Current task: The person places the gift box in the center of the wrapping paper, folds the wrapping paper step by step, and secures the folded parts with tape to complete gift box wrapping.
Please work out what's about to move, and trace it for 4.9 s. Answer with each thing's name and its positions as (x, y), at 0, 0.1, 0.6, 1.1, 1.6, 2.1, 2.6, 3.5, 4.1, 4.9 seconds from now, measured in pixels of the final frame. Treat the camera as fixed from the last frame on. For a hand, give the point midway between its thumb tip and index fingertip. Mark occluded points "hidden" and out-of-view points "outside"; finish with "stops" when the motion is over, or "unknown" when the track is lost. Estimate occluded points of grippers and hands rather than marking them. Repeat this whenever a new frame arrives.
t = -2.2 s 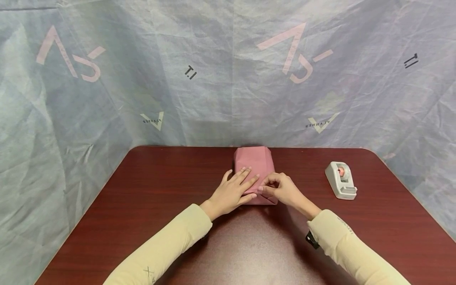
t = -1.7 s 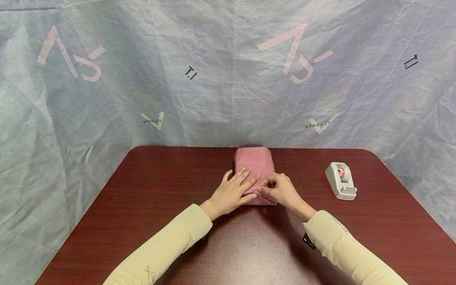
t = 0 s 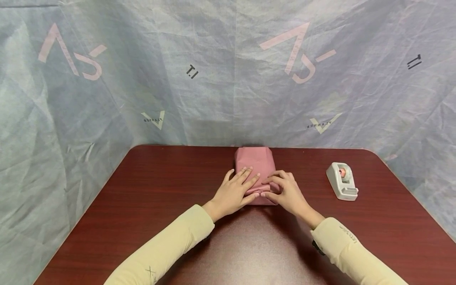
right hand: (263, 189) (263, 189) (264, 191) (266, 191) (271, 180) (274, 175) (271, 177) (274, 172) (269, 170) (269, 162)

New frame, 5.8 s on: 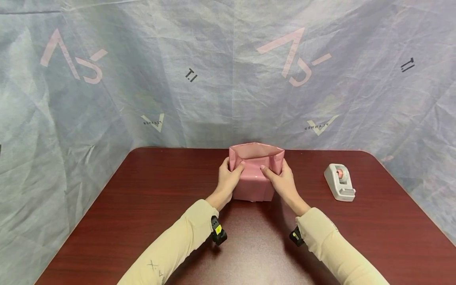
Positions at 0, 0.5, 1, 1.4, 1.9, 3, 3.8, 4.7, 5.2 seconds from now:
right hand: (267, 162) (268, 160) (269, 160) (271, 159) (271, 159) (265, 160) (271, 153) (265, 158) (262, 162)

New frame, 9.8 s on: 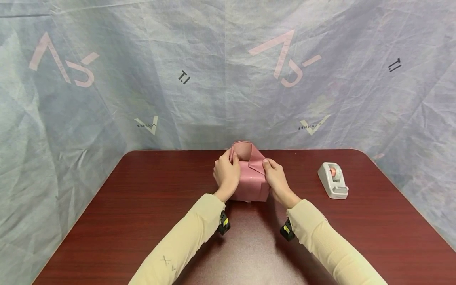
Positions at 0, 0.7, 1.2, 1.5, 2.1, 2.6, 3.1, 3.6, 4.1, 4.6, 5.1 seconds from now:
left hand: (237, 154) (238, 150) (224, 154) (230, 156) (242, 161) stops

